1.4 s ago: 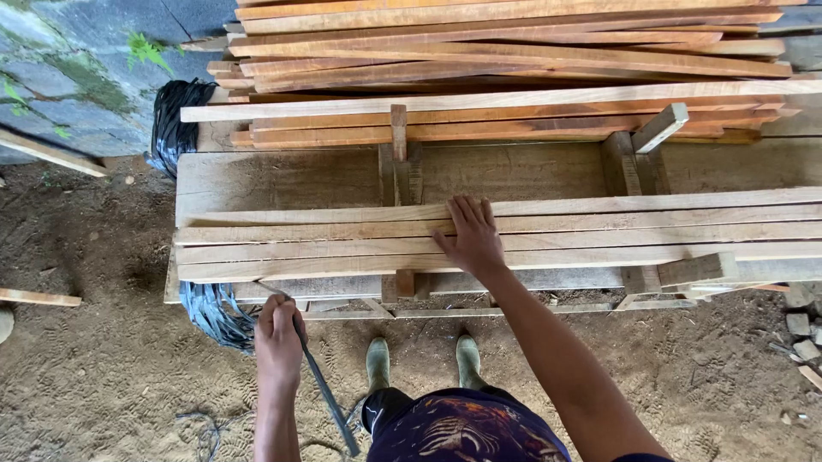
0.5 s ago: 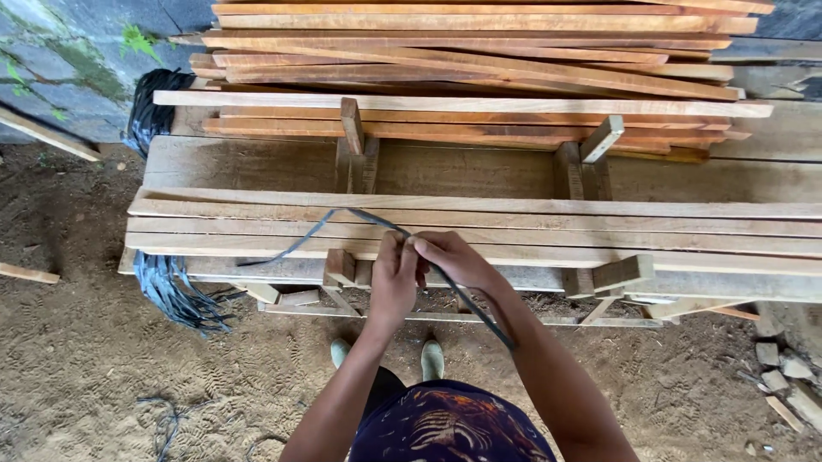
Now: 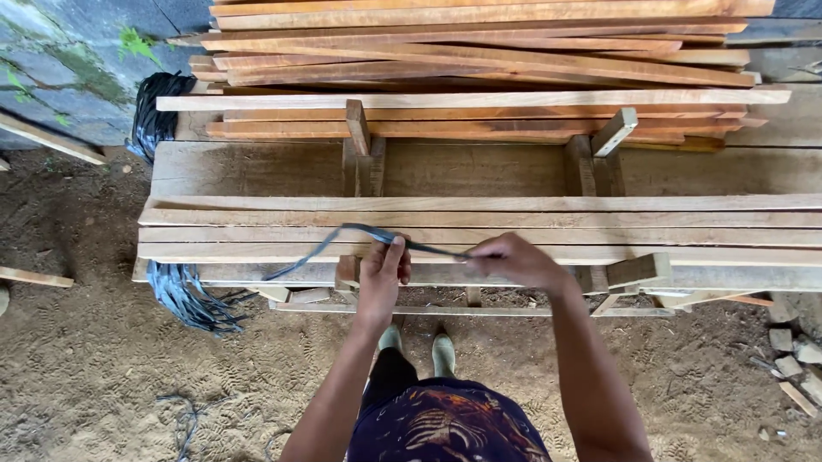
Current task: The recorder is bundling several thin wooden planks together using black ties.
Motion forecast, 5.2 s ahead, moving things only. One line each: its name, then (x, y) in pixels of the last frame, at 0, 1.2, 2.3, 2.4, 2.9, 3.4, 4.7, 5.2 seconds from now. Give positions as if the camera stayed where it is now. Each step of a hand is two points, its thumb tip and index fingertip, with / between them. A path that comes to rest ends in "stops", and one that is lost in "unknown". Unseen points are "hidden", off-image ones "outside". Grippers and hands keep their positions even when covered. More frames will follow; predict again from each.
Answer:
black plastic tie strip: (383, 236) (443, 217) (493, 188) (491, 193) (440, 198) (432, 191) (430, 201) (425, 217)
left hand: (397, 242)/(408, 248) (415, 207)/(425, 212) (441, 226)/(437, 214) (443, 242)/(448, 235) (450, 287)/(440, 285) (447, 275)/(441, 272) (422, 291)/(424, 285) (415, 284)/(428, 281)
right hand: (472, 267)/(466, 275) (466, 234)/(465, 198) (494, 190)/(493, 183) (490, 193)/(482, 186) (434, 206)/(435, 210) (433, 205)/(427, 206) (432, 204)/(427, 203) (424, 215)/(421, 210)

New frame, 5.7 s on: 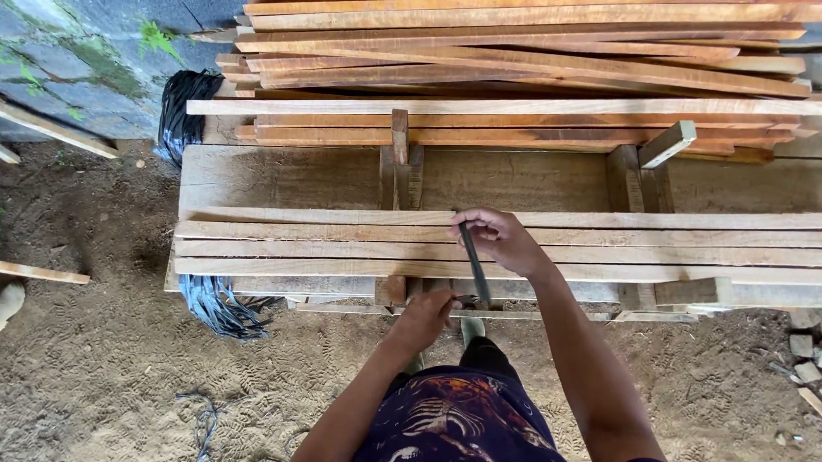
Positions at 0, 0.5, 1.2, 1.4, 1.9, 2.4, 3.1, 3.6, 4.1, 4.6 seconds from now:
black plastic tie strip: (462, 234) (451, 226) (452, 212) (451, 209) (448, 211) (442, 212) (438, 212) (440, 216) (437, 213) (446, 217)
left hand: (452, 304)/(461, 298) (442, 247)/(448, 241) (452, 201)/(460, 190) (456, 197)/(458, 189) (453, 199)/(444, 196) (451, 196)/(451, 195) (434, 209)/(443, 222) (436, 208)/(449, 221) (436, 192)/(440, 203) (414, 208)/(421, 225)
right hand: (463, 242)/(455, 219) (450, 216)/(447, 210) (461, 192)/(452, 198) (464, 190)/(453, 189) (466, 187)/(463, 196) (459, 195)/(454, 201) (450, 185)/(444, 183) (456, 205)/(447, 204) (453, 209)/(442, 199) (469, 194)/(466, 193)

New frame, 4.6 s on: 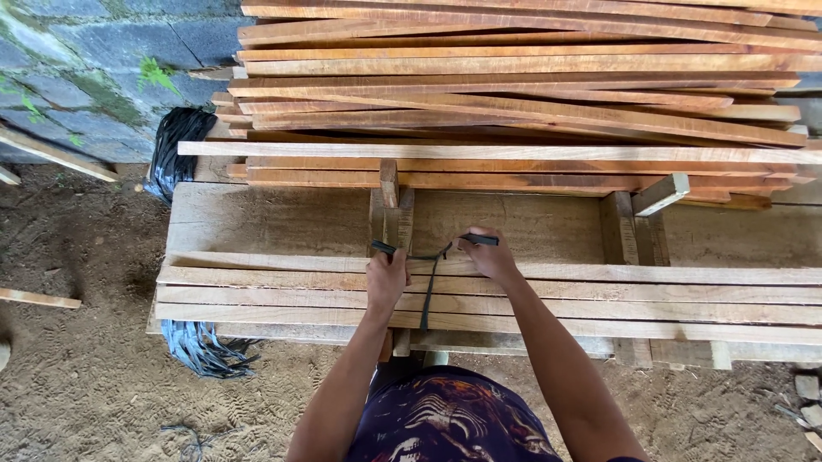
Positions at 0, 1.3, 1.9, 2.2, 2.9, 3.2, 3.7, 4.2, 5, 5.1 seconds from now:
black plastic tie strip: (434, 266) (425, 271) (415, 264) (420, 265) (417, 269) (417, 269) (413, 265) (423, 276) (411, 272) (407, 269)
left hand: (401, 256)/(409, 275) (411, 250)/(415, 254) (403, 246)/(410, 254) (406, 249)/(415, 258) (400, 237)/(406, 251) (401, 229)/(409, 249) (400, 255)/(401, 267) (406, 255)/(404, 272) (391, 264)/(404, 261) (388, 261)/(401, 262)
right hand: (458, 242)/(456, 240) (436, 259)/(436, 245) (413, 244)/(417, 239) (420, 233)/(426, 243) (424, 207)/(414, 220) (430, 213)/(434, 221) (422, 210)/(414, 223) (428, 262)/(433, 257) (419, 216)/(421, 222) (412, 221)/(407, 231)

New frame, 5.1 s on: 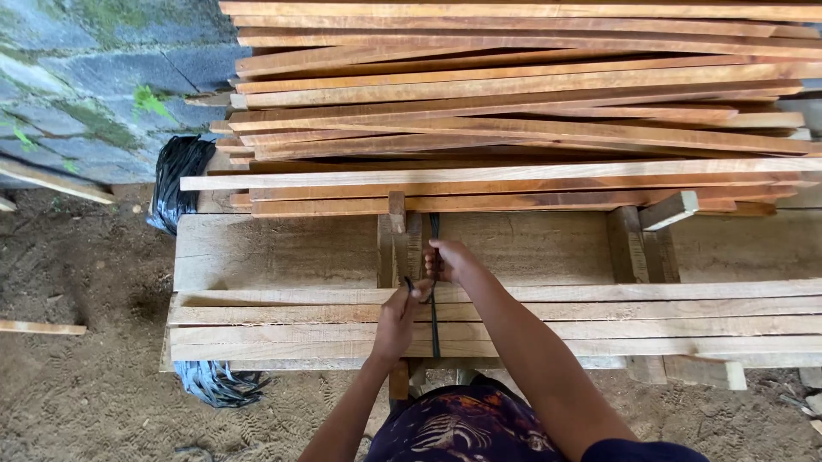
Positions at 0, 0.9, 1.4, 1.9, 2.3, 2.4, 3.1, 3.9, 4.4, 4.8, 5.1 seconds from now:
black plastic tie strip: (433, 293) (439, 305) (443, 305) (439, 308) (446, 306) (446, 306) (439, 317) (446, 312) stops
left hand: (418, 290)/(431, 289) (417, 291)/(417, 315) (430, 288)/(434, 315) (431, 296)/(427, 322) (428, 296)/(433, 324) (426, 294)/(432, 320) (428, 285)/(436, 304) (426, 293)/(431, 322) (430, 298)/(433, 321) (432, 286)/(433, 310) (426, 260)/(430, 286)
right hand: (432, 240)/(427, 251) (436, 266)/(434, 260) (445, 252)/(439, 264) (454, 249)/(460, 257) (436, 267)/(443, 272) (444, 255)/(441, 266) (447, 262)/(444, 268) (445, 258)/(442, 268) (451, 254)/(448, 264) (465, 232)/(458, 244) (466, 295)/(455, 307)

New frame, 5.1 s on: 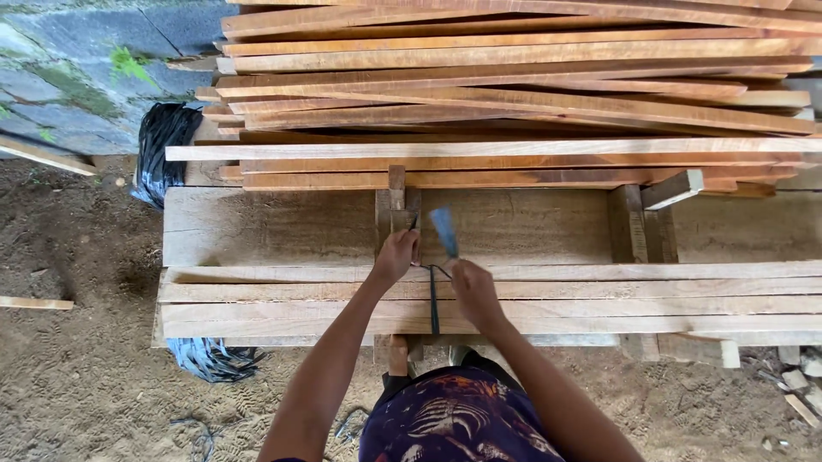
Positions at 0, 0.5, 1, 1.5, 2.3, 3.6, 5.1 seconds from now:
left hand: (415, 230)/(419, 256) (409, 228)/(419, 244) (420, 257)/(419, 275) (427, 255)/(422, 268) (428, 267)/(415, 271) (421, 272)/(420, 263) (417, 268)/(417, 262)
right hand: (455, 264)/(444, 276) (422, 284)/(426, 270) (423, 283)/(422, 267) (454, 263)/(437, 270) (416, 237)/(410, 259) (427, 274)/(424, 259) (420, 261)/(427, 267)

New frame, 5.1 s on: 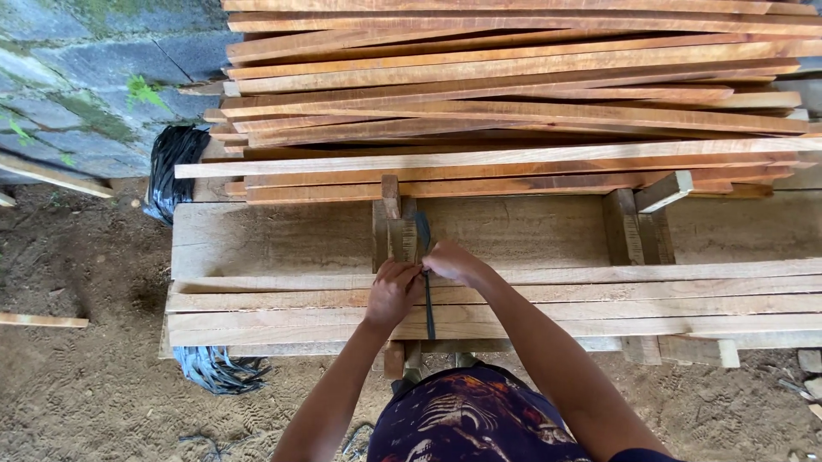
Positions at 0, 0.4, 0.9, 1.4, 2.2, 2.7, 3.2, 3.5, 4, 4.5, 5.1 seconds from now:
black plastic tie strip: (426, 278) (427, 283) (426, 283) (427, 286) (433, 286) (441, 288) stops
left hand: (420, 276)/(420, 270) (424, 276)/(423, 271) (417, 279)/(416, 279) (427, 294)/(418, 303) (428, 288)/(420, 301) (382, 284)/(384, 267) (367, 290)/(353, 266) (370, 293)/(353, 268) (375, 299)/(353, 262) (379, 321)/(361, 274) (361, 316)/(361, 282)
right hand: (424, 268)/(431, 274) (430, 265)/(432, 271) (422, 258)/(428, 261) (428, 246)/(427, 242) (429, 248)/(430, 245) (462, 258)/(470, 258) (468, 271)/(481, 263) (466, 271)/(479, 263) (458, 287)/(474, 261) (455, 322)/(464, 267) (461, 315)/(463, 268)

